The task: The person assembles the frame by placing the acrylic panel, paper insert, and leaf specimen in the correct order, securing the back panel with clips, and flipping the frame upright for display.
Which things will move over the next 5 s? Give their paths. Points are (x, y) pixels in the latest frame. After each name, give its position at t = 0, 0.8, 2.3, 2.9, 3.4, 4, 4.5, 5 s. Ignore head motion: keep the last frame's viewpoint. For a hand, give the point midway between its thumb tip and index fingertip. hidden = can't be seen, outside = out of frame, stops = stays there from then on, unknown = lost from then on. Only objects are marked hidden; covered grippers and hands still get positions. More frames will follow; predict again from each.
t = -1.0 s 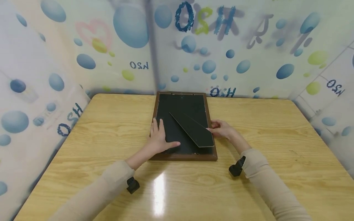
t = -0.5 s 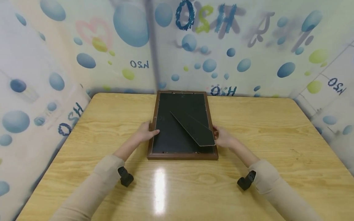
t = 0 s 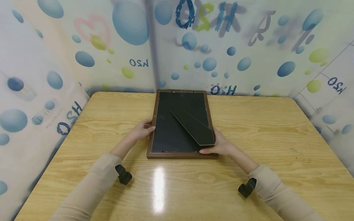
right hand: (199, 137) (199, 137) (207, 118) (194, 103) (189, 100) (190, 100) (190, 100) (178, 97)

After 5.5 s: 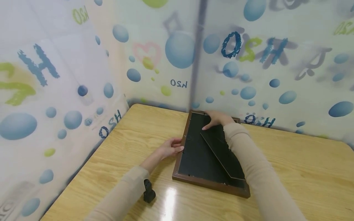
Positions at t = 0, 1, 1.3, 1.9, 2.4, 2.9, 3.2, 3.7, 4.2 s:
brown wooden picture frame: (213, 150) (213, 150) (213, 150) (213, 150) (216, 147) (216, 148) (217, 146) (226, 140) (235, 126)
left hand: (180, 144) (179, 143) (180, 142) (180, 142) (182, 141) (182, 138) (183, 138) (188, 132) (194, 123)
right hand: (201, 119) (204, 115) (224, 117) (239, 134) (237, 140) (238, 140) (241, 139) (253, 132) (266, 123)

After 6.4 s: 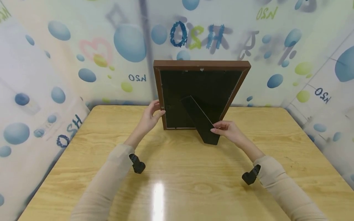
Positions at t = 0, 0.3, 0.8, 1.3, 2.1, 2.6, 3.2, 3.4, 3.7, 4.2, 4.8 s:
brown wooden picture frame: (198, 99) (200, 103) (200, 106) (201, 106) (201, 108) (200, 108) (206, 111) (206, 109) (208, 107) (203, 106) (203, 115)
left hand: (160, 106) (160, 110) (161, 114) (161, 114) (161, 114) (158, 114) (168, 128) (172, 130) (183, 133) (199, 135) (187, 115)
right hand: (209, 130) (210, 135) (210, 138) (209, 143) (226, 120) (224, 112) (218, 104) (217, 101) (222, 110) (209, 127) (221, 122)

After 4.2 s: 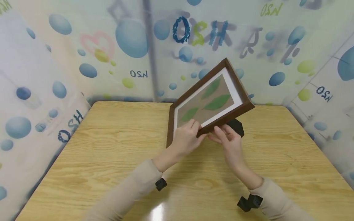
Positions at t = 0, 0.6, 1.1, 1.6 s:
brown wooden picture frame: (206, 104) (205, 112) (201, 110) (197, 108)
left hand: (201, 133) (189, 112) (161, 107) (158, 114)
right hand: (212, 125) (223, 119) (233, 111) (228, 95)

